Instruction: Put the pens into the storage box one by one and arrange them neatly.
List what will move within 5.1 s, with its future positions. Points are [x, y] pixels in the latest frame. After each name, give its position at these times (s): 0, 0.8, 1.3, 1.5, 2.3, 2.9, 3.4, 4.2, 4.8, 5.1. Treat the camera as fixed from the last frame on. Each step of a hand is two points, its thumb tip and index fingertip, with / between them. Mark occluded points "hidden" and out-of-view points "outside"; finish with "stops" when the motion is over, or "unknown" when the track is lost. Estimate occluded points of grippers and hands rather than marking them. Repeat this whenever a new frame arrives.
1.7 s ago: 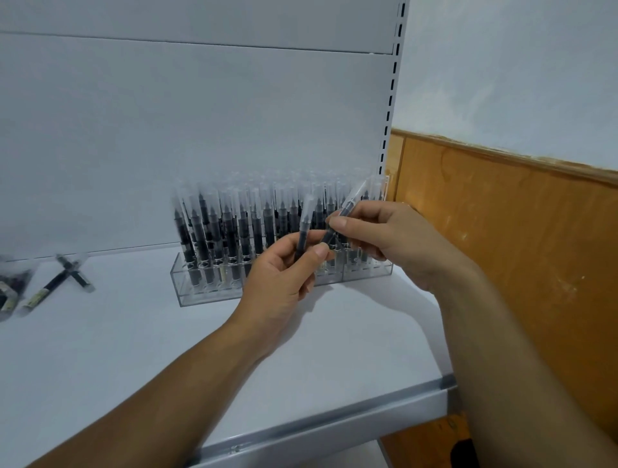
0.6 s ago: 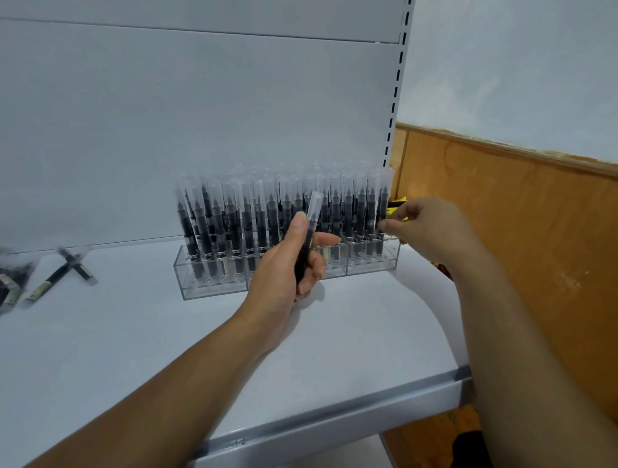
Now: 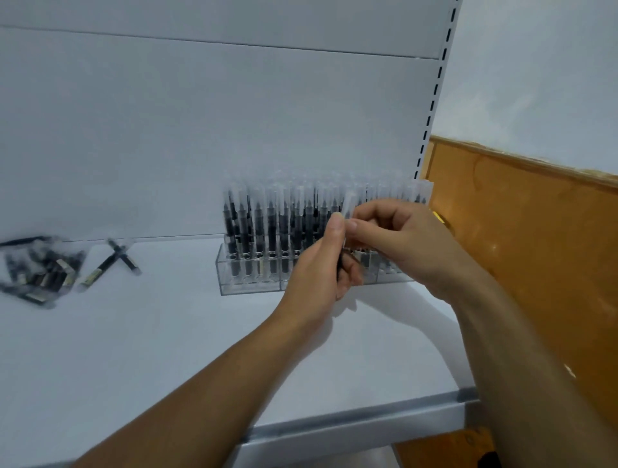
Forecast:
black pen with clear cap: [343, 236] [246, 206] [226, 237] [225, 242] hidden hidden hidden hidden hidden hidden
black pen with clear cap: [124, 257] [124, 257] [124, 257] [124, 257] [124, 257] [124, 257] [122, 255] [116, 237] [116, 234] [108, 223]
black pen with clear cap: hidden hidden hidden hidden hidden hidden hidden hidden [18, 270] [10, 251]
black pen with clear cap: hidden hidden hidden hidden hidden hidden hidden hidden [22, 261] [16, 230]
left hand: [342, 212]/[373, 253] [235, 271]/[224, 243] [234, 276]/[224, 250] [233, 276]/[226, 252] [71, 246]/[78, 229] [58, 278]/[76, 281] [76, 255]/[51, 254] [52, 252]/[43, 260] [13, 249]/[1, 257] [10, 223]/[23, 210]
right hand: [344, 224]/[344, 232] [255, 181]/[258, 192] [226, 211]/[238, 225] [219, 217]/[229, 226] [82, 301]/[86, 285] [73, 281]/[91, 303] [132, 263]/[109, 248] [110, 250]/[111, 253] [111, 247]/[112, 254] [98, 230]/[96, 239]

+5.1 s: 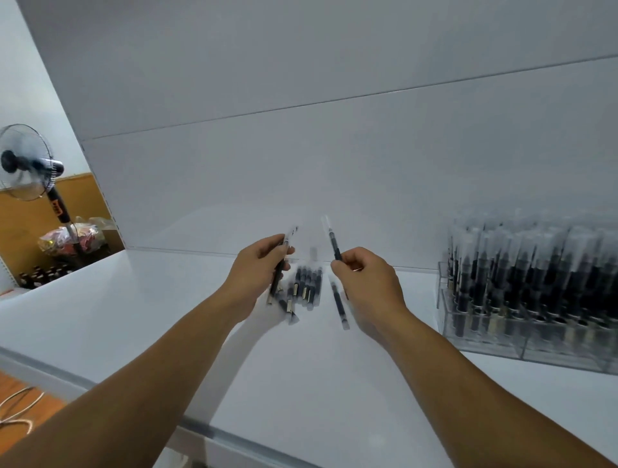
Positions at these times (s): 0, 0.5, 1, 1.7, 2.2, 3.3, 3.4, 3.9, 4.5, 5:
black pen with clear cap: [336, 251] [476, 229] [524, 252] [507, 288] hidden hidden hidden hidden hidden hidden
black pen with clear cap: [279, 267] [370, 275] [438, 306] [447, 309] [548, 241] hidden hidden hidden hidden hidden
black pen with clear cap: [284, 252] [374, 243] [443, 258] [453, 261] [448, 264] [493, 287] [496, 290] [574, 255] [524, 290] hidden
left hand: [283, 247]/[288, 237] [369, 249]/[378, 226] [431, 280]/[444, 249] [445, 287]/[453, 253] [444, 284]/[450, 257] [478, 305]/[487, 283] [486, 309]/[495, 287] [484, 314]/[448, 281] [472, 307]/[447, 284] [337, 280]/[334, 265]
right hand: [336, 259]/[335, 266] [468, 229]/[476, 217] [524, 243]/[526, 241] [499, 258]/[508, 286] [599, 198]/[591, 208] [518, 265]/[517, 277] [514, 267]/[511, 282] [596, 217]/[587, 222] [521, 270]/[535, 283] [401, 327]/[406, 325]

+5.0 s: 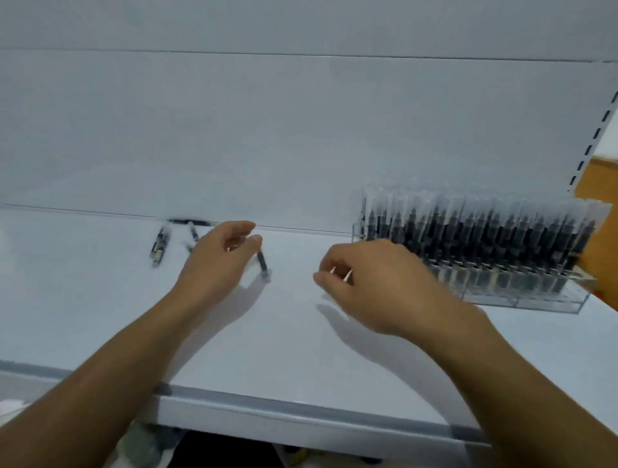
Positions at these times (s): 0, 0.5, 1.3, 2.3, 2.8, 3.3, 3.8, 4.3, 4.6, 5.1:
black pen with clear cap: [262, 261] [262, 261] [272, 269] [317, 195] [452, 194] [427, 239] [424, 246] hidden hidden hidden
black pen with clear cap: hidden hidden hidden [267, 189] [397, 224] [400, 231] [407, 237] [441, 226] [462, 215] [439, 248]
black pen with clear cap: hidden hidden hidden [267, 218] [387, 254] [391, 261] [396, 263] [397, 264] [398, 263] [410, 263]
left hand: [258, 233]/[256, 221] [249, 251]/[240, 263] [245, 241]/[235, 245] [271, 204]/[281, 207] [395, 250]/[402, 248] [398, 255]/[404, 254] [405, 261]/[408, 261] [407, 265]/[413, 262] [407, 266]/[414, 263] [415, 279]/[422, 275]
right hand: [314, 268]/[318, 269] [242, 266]/[256, 275] [278, 262]/[286, 276] [314, 191]/[319, 202] [441, 200]/[450, 205] [423, 236]/[434, 245] [418, 249]/[429, 259] [439, 217]/[441, 226] [457, 209]/[460, 216] [432, 245]/[442, 257]

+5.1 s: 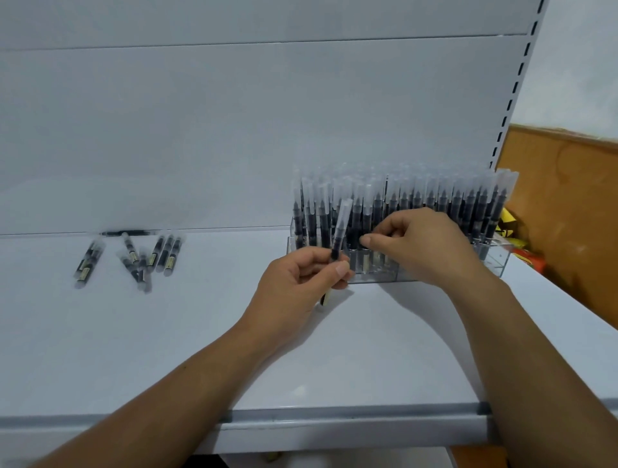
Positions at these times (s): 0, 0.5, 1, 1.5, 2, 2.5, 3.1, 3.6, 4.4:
black pen with clear cap: [335, 251] [337, 251] [404, 200] [377, 230] hidden hidden hidden hidden hidden
left hand: [341, 265]/[347, 261] [343, 267]/[350, 262] [340, 284]/[341, 246] [341, 287]/[338, 246] [323, 277]/[327, 246] [133, 254]/[124, 251] [149, 254]/[156, 263] [130, 251]/[126, 242] [113, 262]/[106, 266]
right hand: [360, 229]/[371, 240] [335, 247]/[341, 255] [408, 178]/[412, 194] [372, 213]/[383, 226] [379, 214]/[397, 241] [162, 281]/[162, 265] [154, 260]/[162, 271] [181, 258]/[198, 241] [198, 266]/[202, 267]

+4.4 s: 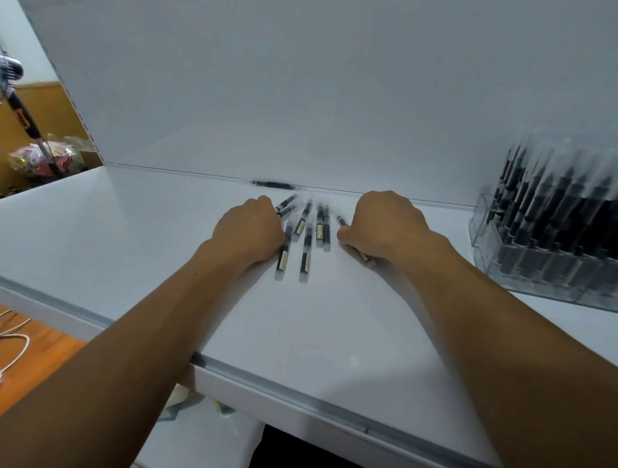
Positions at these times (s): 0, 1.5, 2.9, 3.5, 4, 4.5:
black pen with clear cap: [350, 235] outside hidden hidden hidden hidden
black pen with clear cap: [274, 218] outside outside outside outside hidden
black pen with clear cap: [277, 209] outside outside outside outside outside
left hand: [272, 214]/[265, 217] outside outside outside outside outside
right hand: [357, 236]/[367, 239] outside outside outside outside outside

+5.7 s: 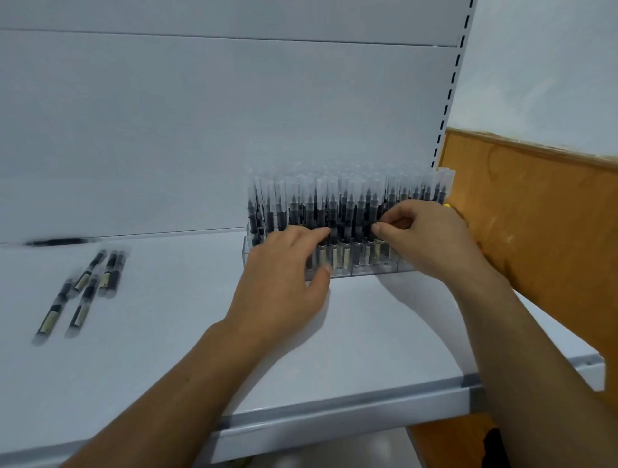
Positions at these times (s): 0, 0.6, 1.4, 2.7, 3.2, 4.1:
black pen with clear cap: [117, 273] [117, 273] [123, 268] [279, 160] [422, 170] [383, 220]
pair of black pens with clear caps: hidden hidden [48, 303] [221, 189] [355, 202] [360, 210]
left hand: [328, 260]/[330, 223] [51, 268]/[53, 258] [62, 305]/[39, 308] [222, 202]/[232, 221] [357, 223]/[361, 241] [360, 231]/[364, 246]
right hand: [372, 219]/[377, 220] [121, 291]/[124, 292] [122, 277]/[142, 279] [278, 183]/[285, 188] [411, 190]/[417, 185] [377, 230]/[387, 229]

